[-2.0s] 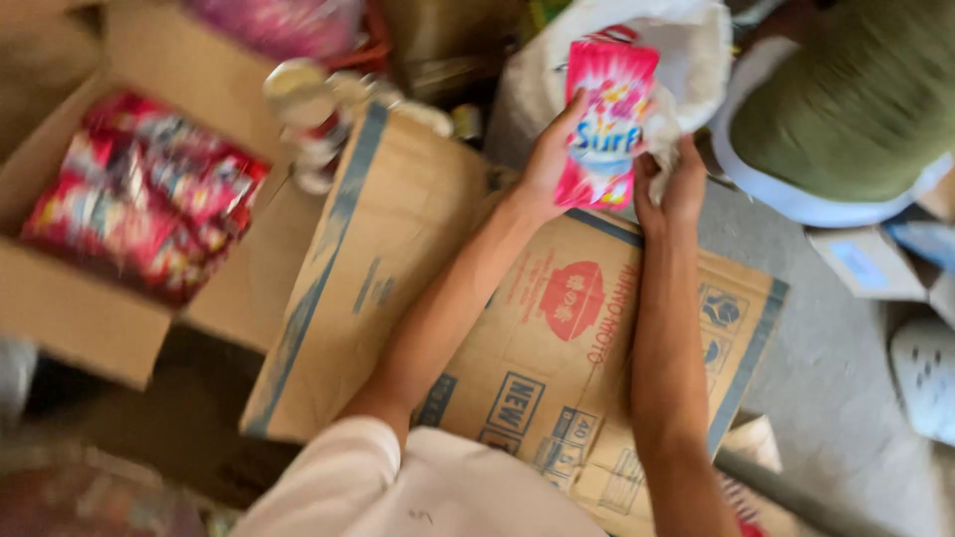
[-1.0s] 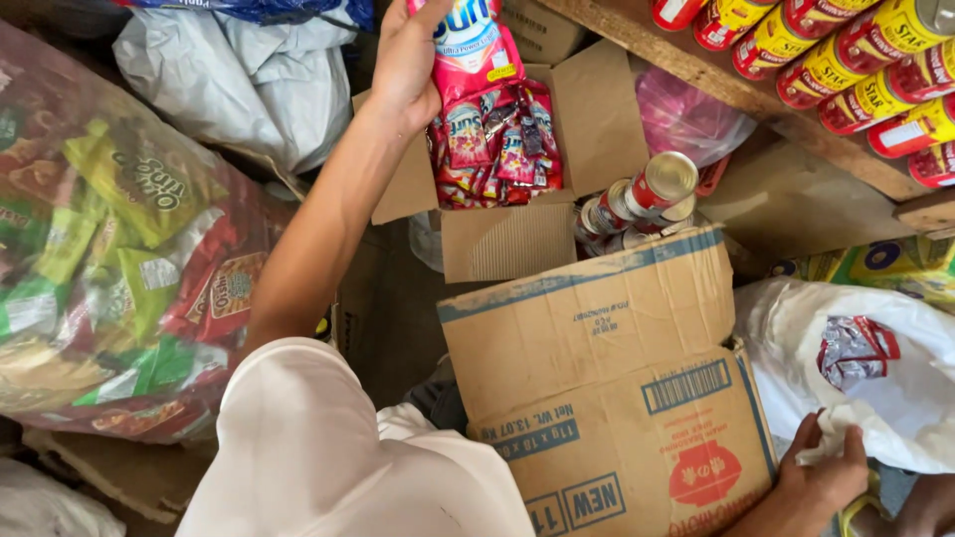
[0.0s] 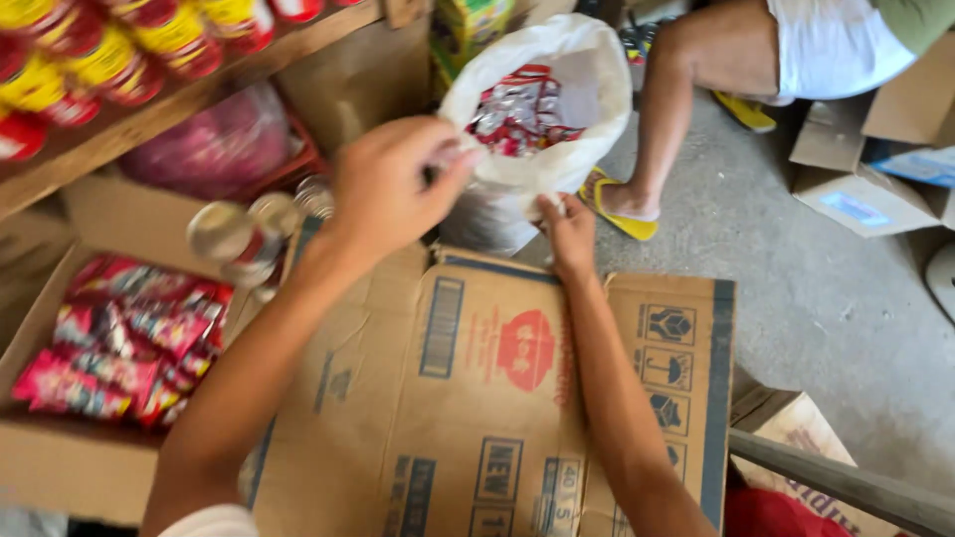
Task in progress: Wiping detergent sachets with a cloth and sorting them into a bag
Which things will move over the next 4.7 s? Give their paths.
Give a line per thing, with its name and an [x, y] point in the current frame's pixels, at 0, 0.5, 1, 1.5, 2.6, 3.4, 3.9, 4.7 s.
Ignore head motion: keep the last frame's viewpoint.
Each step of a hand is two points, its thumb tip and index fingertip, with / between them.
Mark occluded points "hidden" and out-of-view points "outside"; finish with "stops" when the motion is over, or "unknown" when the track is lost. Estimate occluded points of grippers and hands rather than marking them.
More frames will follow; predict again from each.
pink Surf detergent sachet: hidden hidden hidden [527, 108] [449, 244] [443, 257] [447, 264] [452, 309]
white wiping cloth: [546, 209] [574, 216] [581, 217] [648, 183] [452, 264] [521, 239] [449, 234] [447, 265]
left hand: [474, 162]/[462, 143] [533, 131]/[532, 133] [524, 128]/[523, 136] [497, 90]/[538, 88] [426, 228]/[420, 201] [348, 223]/[448, 181] [368, 246]/[460, 195] [393, 240]/[444, 191]
right hand: [538, 194]/[538, 194] [562, 214]/[563, 216] [580, 221]/[579, 224] [652, 189]/[647, 185] [455, 282]/[457, 263] [522, 257]/[525, 234] [431, 316]/[447, 235] [444, 305]/[456, 264]

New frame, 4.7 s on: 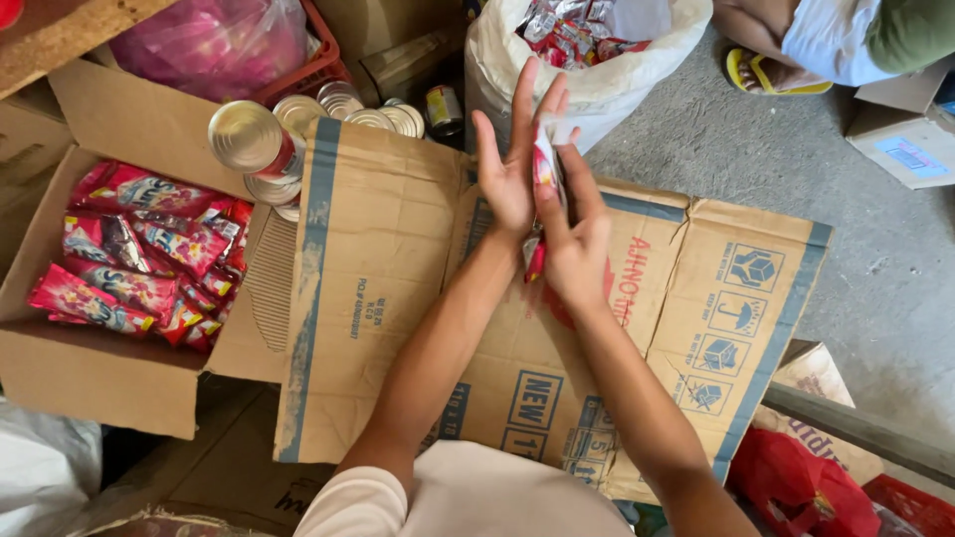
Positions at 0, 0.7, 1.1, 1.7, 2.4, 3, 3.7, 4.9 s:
pink Surf detergent sachet: [542, 201] [574, 204] [578, 193] [648, 131] [581, 119] [566, 122] [558, 143] [596, 150]
white wiping cloth: [548, 149] [591, 132] [584, 121] [738, 61] [513, 172] [504, 159] [643, 147] hidden
left hand: [478, 119]/[535, 64] [541, 143]/[585, 55] [509, 89]/[602, 50] [588, 113]/[634, 105] [478, 116]/[575, 95] [448, 128]/[545, 94] [469, 130]/[578, 89] [494, 109]/[555, 51]
right hand: [542, 194]/[556, 149] [583, 142]/[591, 120] [611, 142]/[596, 110] [737, 71]/[740, 51] [494, 232]/[507, 151] [498, 292]/[513, 165] [551, 165]/[588, 51] [605, 148]/[600, 115]

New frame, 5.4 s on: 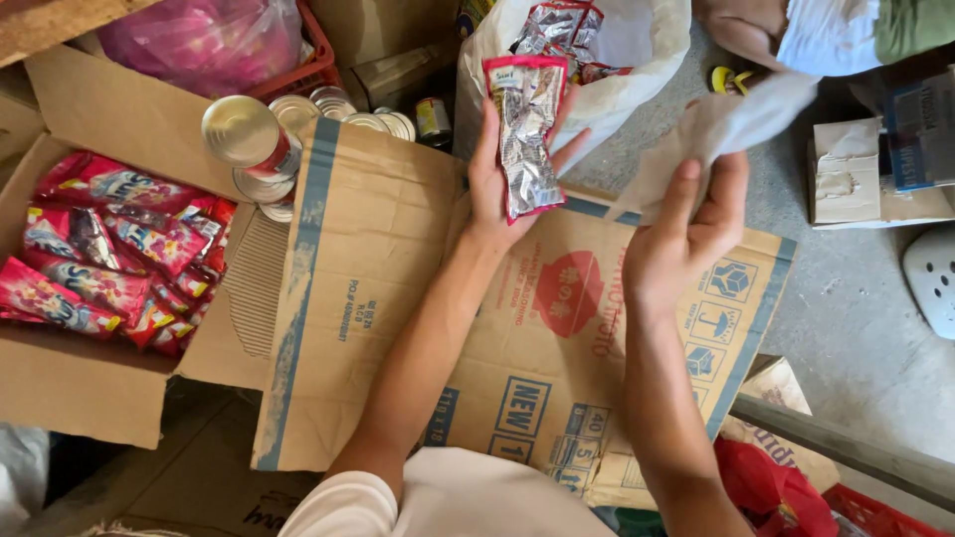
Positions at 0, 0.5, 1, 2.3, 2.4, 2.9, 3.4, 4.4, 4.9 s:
pink Surf detergent sachet: [527, 137] [569, 130] [562, 170] [566, 148] [567, 184] [536, 128] [155, 226] [169, 267] [169, 267]
white wiping cloth: [716, 131] [545, 100] [570, 105] [516, 154] [568, 100] [554, 244] [592, 246] [574, 224] [600, 228]
left hand: [485, 102]/[538, 67] [533, 127]/[591, 113] [553, 148]/[590, 141] [544, 107]/[594, 87] [563, 133]/[594, 117] [478, 92]/[555, 67] [15, 254]/[87, 185] [75, 260]/[90, 250] [607, 226]/[597, 213]
right hand: [687, 167]/[708, 119] [541, 185]/[592, 85] [556, 205]/[623, 88] [516, 253]/[556, 136] [546, 199]/[598, 78] [580, 232]/[568, 204] [625, 227]/[615, 214] [592, 221]/[602, 193] [602, 233]/[606, 207]

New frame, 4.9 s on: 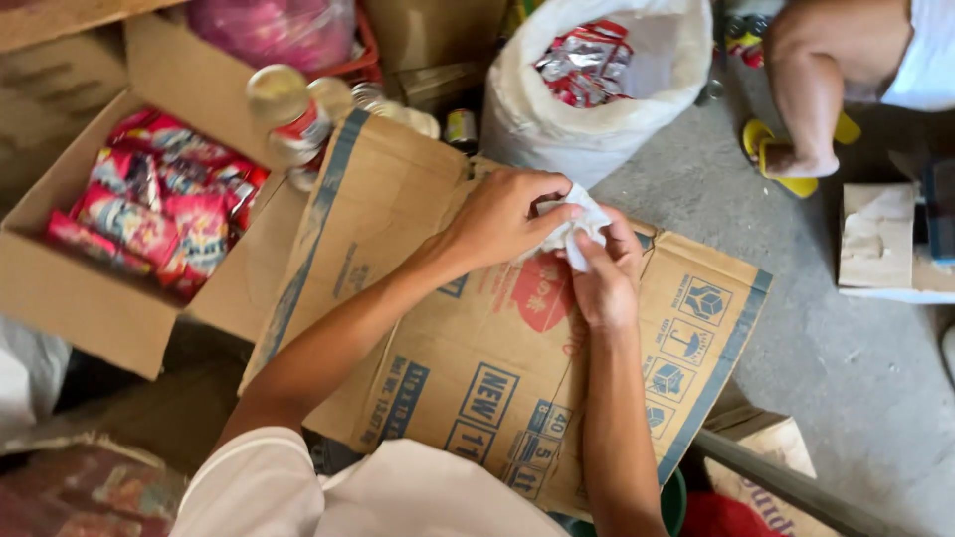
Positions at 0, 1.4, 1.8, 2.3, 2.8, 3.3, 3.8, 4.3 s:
red Surf twin sachet strip: hidden [629, 113] [624, 108] [630, 13] [477, 316] [470, 349] [486, 388] [483, 336]
white wiping cloth: [575, 224] [596, 243] [601, 240] [595, 212] [637, 235] [582, 284] [556, 327] [504, 347]
left hand: [573, 216]/[567, 206] [609, 102]/[629, 96] [610, 91]/[615, 84] outside [439, 367]/[433, 330] [484, 367]/[464, 314] [488, 375]/[470, 374] [436, 277]/[491, 271]
right hand: [581, 233]/[588, 210] [613, 237]/[620, 231] [614, 237]/[620, 228] [609, 210]/[608, 196] [645, 234]/[653, 227] [592, 284]/[586, 285] [556, 332]/[553, 325] [496, 367]/[485, 351]

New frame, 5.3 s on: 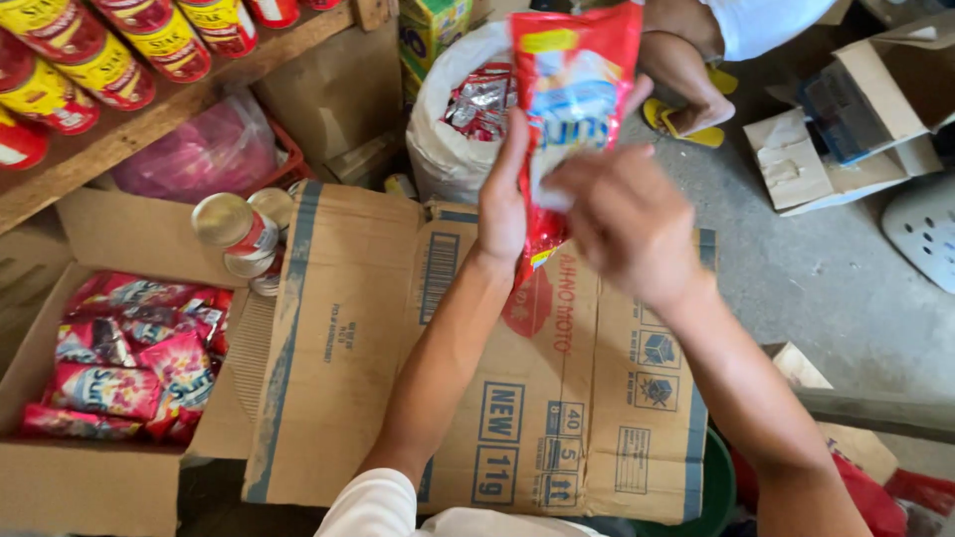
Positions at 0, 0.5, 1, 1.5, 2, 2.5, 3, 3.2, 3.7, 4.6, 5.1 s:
red Surf twin sachet strip: [564, 149] [560, 170] [571, 180] [608, 202] [572, 167] [501, 295] [517, 291] [485, 332] [470, 447] [476, 509] [467, 486]
white wiping cloth: [552, 179] [570, 125] [594, 117] [646, 96] [595, 292] [543, 298] [564, 318] [520, 382] [590, 419] outside outside
left hand: [514, 118]/[571, 95] [526, 134]/[584, 117] [540, 140]/[595, 126] [583, 146]/[637, 141] [522, 93]/[597, 61] [456, 152]/[552, 162] [473, 253]/[529, 247] [422, 303]/[491, 279] outside/[429, 393] outside/[453, 503] outside/[453, 463]
right hand: [580, 199]/[553, 182] [588, 148]/[569, 123] [616, 126]/[586, 118] [656, 107]/[640, 111] [594, 310]/[596, 293] [546, 285]/[547, 269] [569, 310]/[563, 305] [524, 376]/[525, 363] [588, 412]/[603, 410] outside outside

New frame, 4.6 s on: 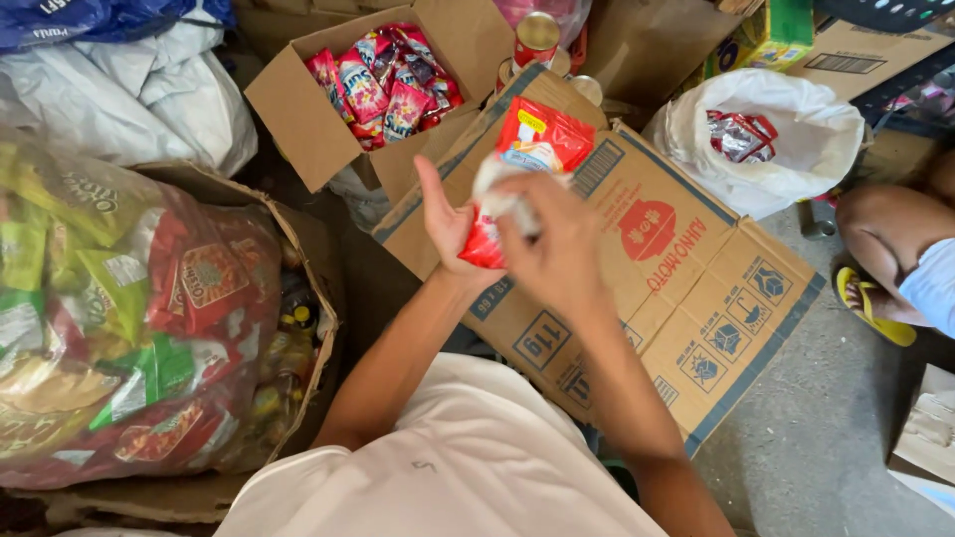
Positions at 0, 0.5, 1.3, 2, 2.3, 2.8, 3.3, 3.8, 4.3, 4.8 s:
red Surf twin sachet strip: [525, 176] [527, 174] [553, 180] [562, 170] [644, 195] [595, 265] [587, 266] [583, 252] [580, 241] [586, 261]
white wiping cloth: [501, 189] [509, 231] [535, 227] [578, 208] [772, 175] [718, 120] [645, 151] [647, 137] [641, 150] [615, 133]
left hand: [411, 166]/[526, 147] [413, 152]/[538, 146] [423, 150]/[554, 109] [481, 133]/[543, 97] [520, 108]/[550, 104] [562, 172]/[648, 158] [590, 171]/[627, 177] [576, 164]/[623, 161] [576, 142]/[634, 141] [583, 180]/[621, 166]
right hand: [503, 212]/[497, 194] [502, 253]/[489, 237] [519, 243]/[511, 229] [564, 235]/[562, 213] [731, 194]/[743, 169] [708, 108]/[734, 96] [641, 167]/[631, 160] [641, 148]/[632, 138] [638, 156]/[631, 148] [609, 145]/[605, 137]

